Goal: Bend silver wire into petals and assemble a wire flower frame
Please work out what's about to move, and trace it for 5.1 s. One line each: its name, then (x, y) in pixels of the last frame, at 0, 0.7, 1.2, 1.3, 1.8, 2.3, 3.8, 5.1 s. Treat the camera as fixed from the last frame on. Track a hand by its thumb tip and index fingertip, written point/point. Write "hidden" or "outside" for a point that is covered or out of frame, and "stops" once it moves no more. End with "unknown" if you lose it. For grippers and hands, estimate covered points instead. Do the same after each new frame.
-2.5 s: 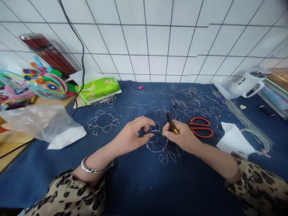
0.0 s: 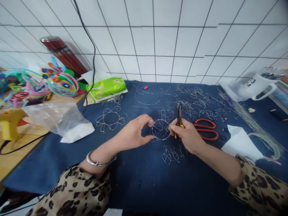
silver wire ring with petal loop: (161, 130) (161, 127) (164, 124) (164, 123) (162, 123) (162, 123) (161, 125) (158, 124)
left hand: (151, 135)/(153, 127) (150, 132)/(154, 125) (155, 130)/(153, 134) (157, 130)/(155, 132) (157, 127)/(155, 128) (156, 127)/(153, 123) (152, 121)/(154, 125) (149, 119)/(148, 118)

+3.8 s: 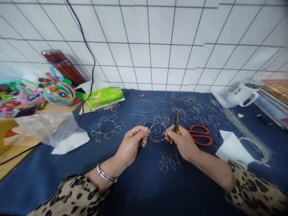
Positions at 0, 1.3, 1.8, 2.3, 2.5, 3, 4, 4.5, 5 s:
yellow-handled pliers: (176, 127) (175, 127) (175, 128) (172, 130) (170, 134) (170, 135) (174, 127) (172, 130) (171, 131)
silver wire ring with petal loop: (157, 132) (154, 131) (155, 132) (155, 138) (154, 142) (153, 144) (151, 138) (150, 139) (151, 147)
left hand: (148, 129)/(150, 132) (145, 127)/(144, 126) (146, 128)/(146, 127) (151, 134)/(153, 125) (151, 135)/(159, 128) (149, 134)/(156, 133) (146, 130)/(148, 130) (146, 130)/(148, 130) (150, 134)/(154, 135)
right hand: (169, 132)/(169, 132) (168, 132)/(168, 132) (167, 133)/(167, 134) (165, 137)/(165, 137) (163, 142)/(163, 141) (162, 142)/(164, 143) (168, 131)/(169, 131) (165, 135)/(165, 136) (164, 137)/(166, 138)

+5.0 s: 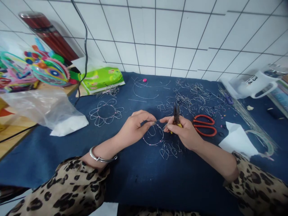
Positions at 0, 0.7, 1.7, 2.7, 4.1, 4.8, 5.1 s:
yellow-handled pliers: (176, 119) (173, 125) (174, 124) (175, 123) (173, 125) stops
silver wire ring with petal loop: (153, 134) (150, 134) (153, 137) (154, 140) stops
left hand: (153, 121)/(157, 122) (152, 120)/(154, 123) (151, 125)/(161, 127) (151, 129)/(162, 128) (152, 129)/(163, 126) (154, 128)/(159, 127) (154, 127)/(159, 127)
right hand: (169, 125)/(170, 127) (166, 133)/(167, 133) (167, 131)/(166, 131) (168, 130)/(168, 130) (164, 135)/(166, 134) stops

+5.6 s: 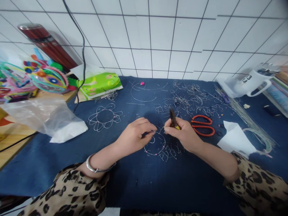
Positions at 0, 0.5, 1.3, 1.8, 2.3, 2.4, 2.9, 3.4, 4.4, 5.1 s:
yellow-handled pliers: (174, 122) (172, 126) (172, 124) (171, 125) (171, 125) (172, 125) (173, 124) (167, 129) stops
left hand: (153, 132)/(158, 131) (154, 133)/(159, 133) (155, 134)/(161, 132) (155, 133)/(161, 132) (154, 133)/(160, 133) (155, 133)/(160, 133) (154, 132)/(158, 133) (151, 130)/(153, 133) stops

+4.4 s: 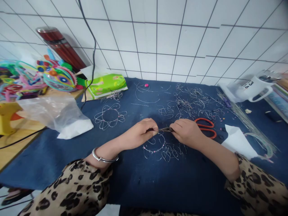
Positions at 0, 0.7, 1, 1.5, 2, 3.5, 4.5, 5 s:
silver wire ring with petal loop: (154, 142) (153, 142) (154, 143) (154, 142) (157, 143) (163, 141) (162, 144) (162, 144)
right hand: (172, 130)/(172, 129) (172, 131)/(173, 130) (173, 128)/(173, 128) (172, 129)/(172, 128) (173, 127)/(172, 126) (166, 130)/(170, 133) (166, 132)/(166, 134) (167, 133)/(166, 134)

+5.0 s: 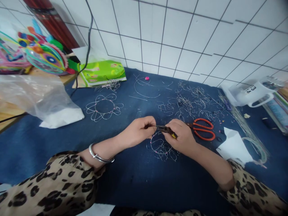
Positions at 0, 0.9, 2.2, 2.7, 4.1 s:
left hand: (155, 129)/(154, 132) (155, 125)/(154, 128) (155, 121)/(155, 125) (156, 123)/(155, 128) (157, 124)/(156, 128)
right hand: (166, 131)/(165, 133) (167, 130)/(166, 130) (171, 129)/(171, 130) (171, 129)/(172, 131) (171, 132)/(172, 133)

